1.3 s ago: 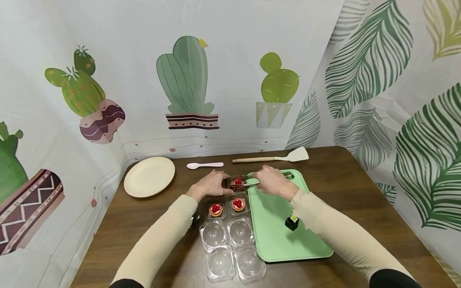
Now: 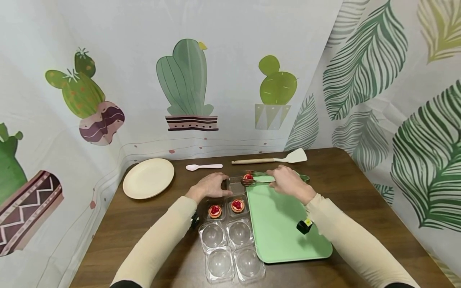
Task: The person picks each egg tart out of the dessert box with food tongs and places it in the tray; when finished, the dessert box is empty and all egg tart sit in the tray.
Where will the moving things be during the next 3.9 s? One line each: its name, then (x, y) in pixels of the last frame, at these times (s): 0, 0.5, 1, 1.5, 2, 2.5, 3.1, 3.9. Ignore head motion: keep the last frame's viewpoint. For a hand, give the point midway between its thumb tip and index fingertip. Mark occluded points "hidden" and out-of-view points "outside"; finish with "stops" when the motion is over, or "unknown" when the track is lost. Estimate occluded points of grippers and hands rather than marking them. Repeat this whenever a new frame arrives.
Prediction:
metal food tongs: (274, 178) (278, 179) (282, 180) (282, 181) (282, 182) (283, 183) (284, 177) (273, 173)
egg tart with red topping: (248, 178) (253, 179) (258, 181) stops
right hand: (269, 179) (273, 181) (277, 183) (277, 184) (277, 184) (278, 184) (279, 177) (266, 174)

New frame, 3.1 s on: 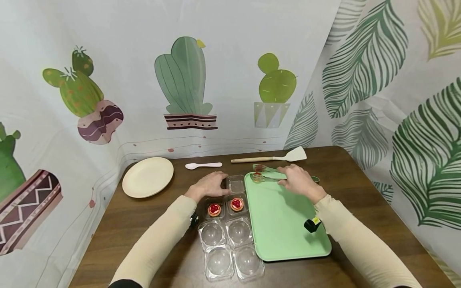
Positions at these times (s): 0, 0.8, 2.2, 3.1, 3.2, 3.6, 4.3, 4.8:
metal food tongs: (284, 176) (273, 172) (245, 174) (240, 178) (239, 178) (237, 179) stops
left hand: (231, 184) (223, 183) (209, 185) stops
right hand: (279, 176) (266, 173) (244, 176) (238, 181) (237, 181) stops

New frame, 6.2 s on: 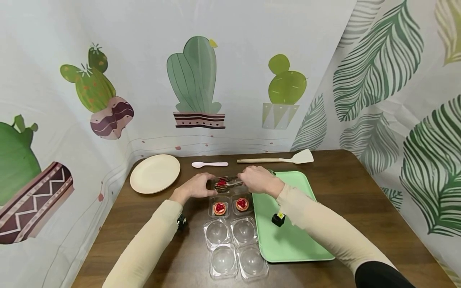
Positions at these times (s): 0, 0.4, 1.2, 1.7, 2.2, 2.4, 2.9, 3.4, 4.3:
metal food tongs: (243, 178) (248, 176) (261, 172) (272, 172) (284, 177) (289, 179) (298, 182) (302, 186) (303, 188)
egg tart with red topping: (222, 183) (224, 179) (235, 171) (244, 169) (257, 170) (263, 171) (274, 173) (279, 176) (280, 178)
right hand: (246, 184) (248, 182) (260, 176) (269, 174) (284, 177) (289, 179) (299, 184) (303, 187) (304, 189)

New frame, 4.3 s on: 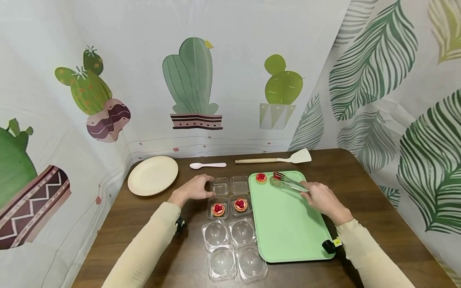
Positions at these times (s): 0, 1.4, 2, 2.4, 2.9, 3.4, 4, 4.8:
metal food tongs: (300, 187) (301, 186) (295, 188) (291, 190) (285, 194) (276, 199) (268, 201) (266, 199)
left hand: (215, 187) (216, 185) (225, 191) (231, 198) (235, 204) stops
right hand: (302, 189) (301, 187) (296, 189) (291, 191) (283, 195) (276, 200) (270, 202) (266, 202)

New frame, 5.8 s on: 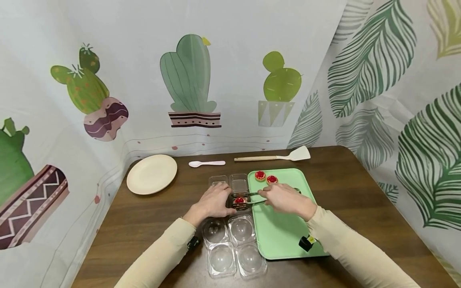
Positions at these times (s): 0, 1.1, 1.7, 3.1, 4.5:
metal food tongs: (264, 197) (272, 194) (282, 188) (304, 193) (309, 198)
egg tart with red topping: (240, 202) (245, 197) (253, 188) (278, 187) (285, 192)
right hand: (264, 201) (269, 196) (280, 189) (306, 195) (312, 200)

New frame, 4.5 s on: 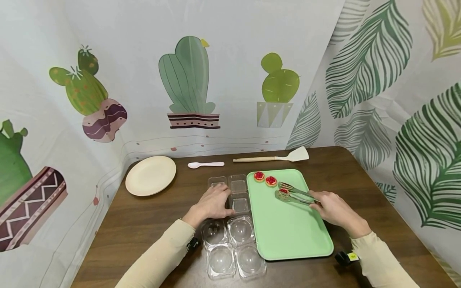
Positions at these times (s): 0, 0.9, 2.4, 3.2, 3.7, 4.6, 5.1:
metal food tongs: (308, 198) (309, 196) (273, 186) (254, 193) (244, 197) (239, 200) (238, 199)
right hand: (310, 200) (312, 198) (273, 188) (254, 195) (246, 197) (241, 199) (240, 200)

